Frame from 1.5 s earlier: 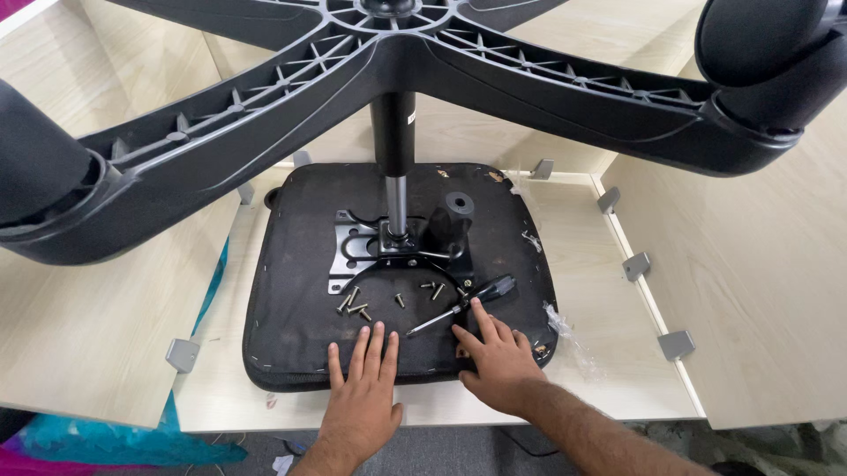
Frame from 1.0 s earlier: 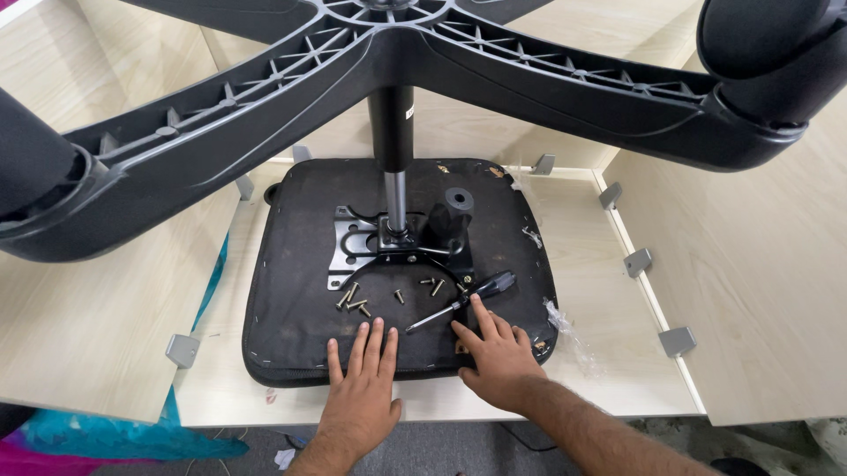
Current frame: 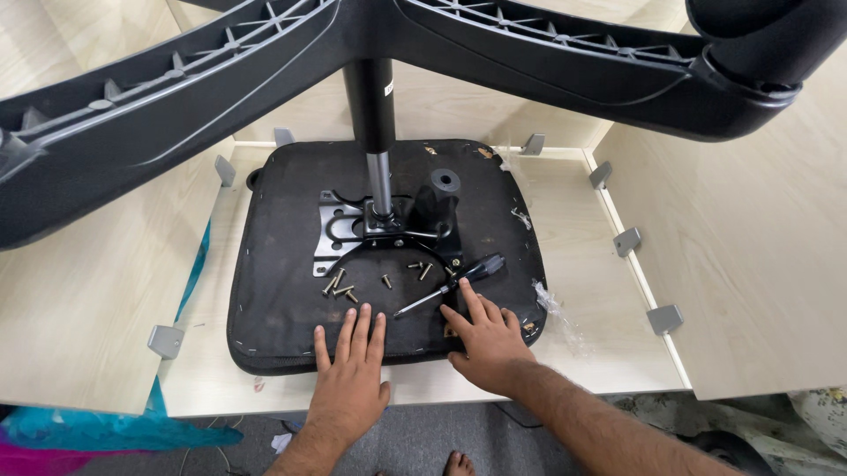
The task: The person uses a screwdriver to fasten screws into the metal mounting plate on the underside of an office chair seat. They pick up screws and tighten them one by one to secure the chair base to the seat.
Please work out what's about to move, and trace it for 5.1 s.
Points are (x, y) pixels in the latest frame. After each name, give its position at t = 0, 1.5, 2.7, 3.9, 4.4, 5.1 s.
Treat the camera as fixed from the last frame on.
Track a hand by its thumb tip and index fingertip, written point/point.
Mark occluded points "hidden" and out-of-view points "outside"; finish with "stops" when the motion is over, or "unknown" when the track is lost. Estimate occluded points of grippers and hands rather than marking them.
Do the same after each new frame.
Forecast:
black-handled screwdriver: (453, 284) (452, 284) (488, 270) (436, 300) (427, 298) (380, 305)
long metal screw: (330, 284) (330, 284) (327, 296) (362, 338) stops
left hand: (387, 387)/(377, 319) (389, 383)/(382, 316) (325, 300)/(322, 299) (358, 335)/(365, 329) (367, 341)/(369, 334) (372, 351)/(370, 341)
right hand: (453, 358)/(445, 306) (496, 287)/(481, 249) (518, 301)/(518, 294) (462, 281)/(464, 277) (443, 286)/(454, 273) (378, 301)/(386, 264)

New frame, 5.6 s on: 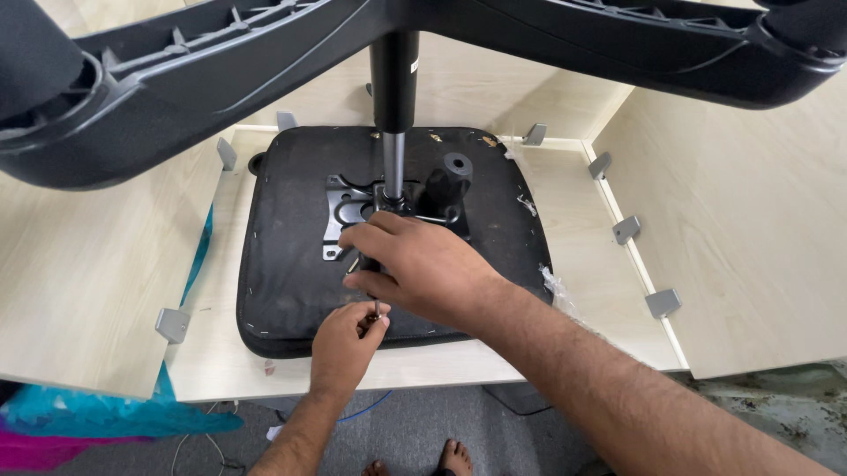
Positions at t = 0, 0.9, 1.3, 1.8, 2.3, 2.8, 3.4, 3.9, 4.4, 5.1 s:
black-handled screwdriver: (369, 267) (349, 279) (347, 272) hidden hidden hidden (377, 301) (376, 291) (376, 294) (360, 273)
left hand: (386, 319)/(383, 311) (386, 321)/(374, 333) (388, 325)/(371, 331) (387, 323)/(373, 330) (386, 322)/(375, 325) (387, 323)/(376, 325) (384, 324)/(381, 317) (384, 325)/(382, 317) (389, 324)/(384, 317) (390, 323)/(376, 329)
right hand: (356, 285)/(352, 244) (334, 294)/(337, 256) (327, 287)/(325, 230) (336, 288)/(319, 253) (349, 281)/(321, 249) (342, 281)/(337, 249) (353, 262)/(327, 226) (358, 263)/(330, 238) (355, 287)/(342, 248) (363, 290)/(348, 256)

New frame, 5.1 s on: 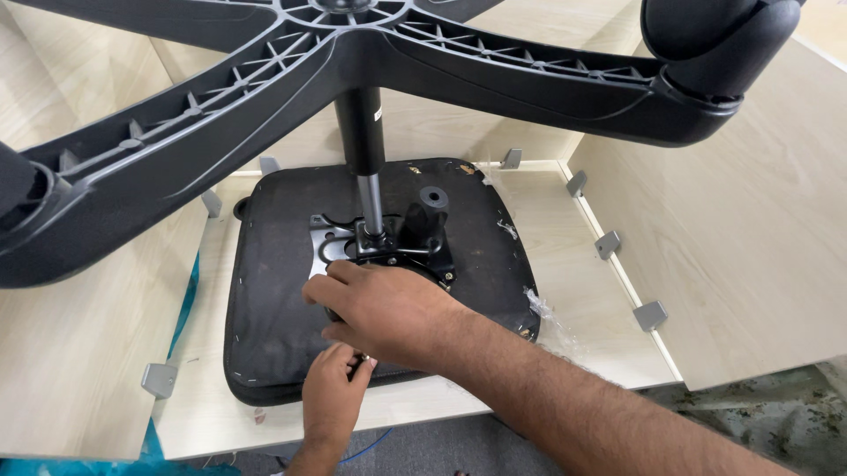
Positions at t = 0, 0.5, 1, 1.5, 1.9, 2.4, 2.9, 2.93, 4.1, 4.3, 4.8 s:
right hand: (338, 333)/(322, 300) (329, 320)/(302, 282) (331, 331)/(318, 298) (314, 335)/(292, 302) (326, 325)/(291, 288) (323, 326)/(301, 292) (313, 335)/(281, 287) (314, 336)/(288, 291) (313, 331)/(317, 298) (307, 322)/(290, 280) (323, 330)/(304, 297)

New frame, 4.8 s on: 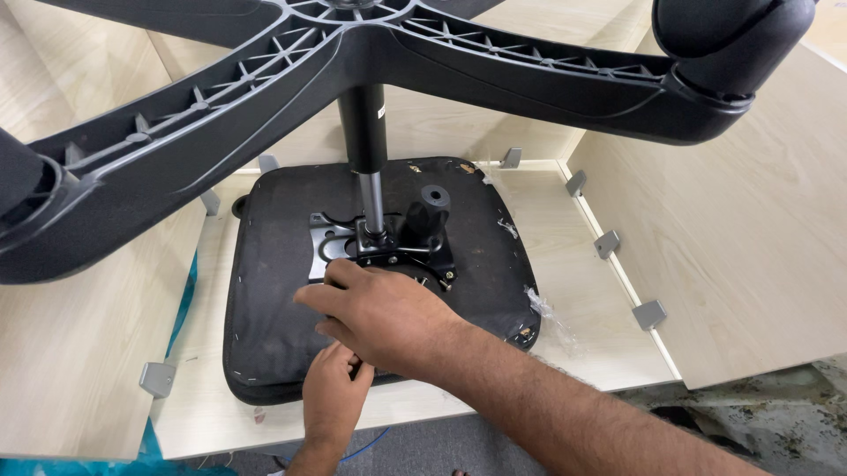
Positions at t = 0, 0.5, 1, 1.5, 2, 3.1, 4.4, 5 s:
right hand: (328, 329)/(309, 296) (334, 321)/(309, 276) (319, 328)/(302, 296) (317, 326)/(298, 295) (326, 325)/(287, 284) (317, 322)/(293, 289) (324, 313)/(299, 265) (331, 325)/(318, 278)

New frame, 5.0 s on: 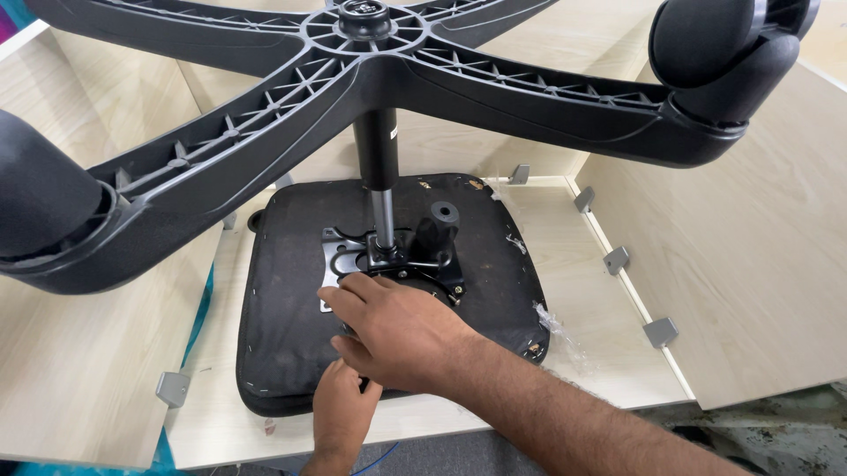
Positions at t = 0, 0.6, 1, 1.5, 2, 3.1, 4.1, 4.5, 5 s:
right hand: (341, 339)/(329, 293) (333, 339)/(330, 313) (336, 338)/(330, 297) (347, 330)/(325, 293) (346, 343)/(326, 293) (337, 342)/(311, 293) (328, 340)/(308, 287) (331, 346)/(320, 301) (321, 339)/(296, 305)

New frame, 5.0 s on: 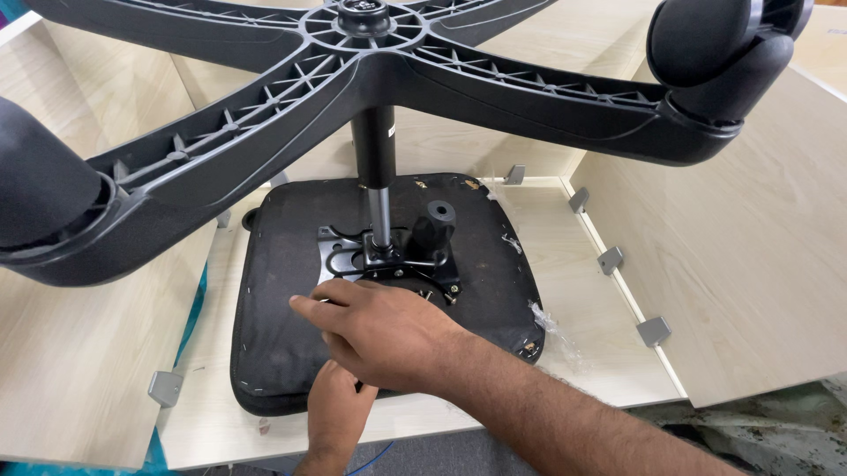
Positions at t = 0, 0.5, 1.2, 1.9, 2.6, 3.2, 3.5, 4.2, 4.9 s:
right hand: (319, 336)/(294, 301) (322, 349)/(296, 307) (329, 343)/(304, 307) (318, 337)/(298, 300) (322, 328)/(301, 285) (331, 332)/(314, 294) (326, 351)/(313, 310) (320, 346)/(310, 319) (333, 345)/(314, 302)

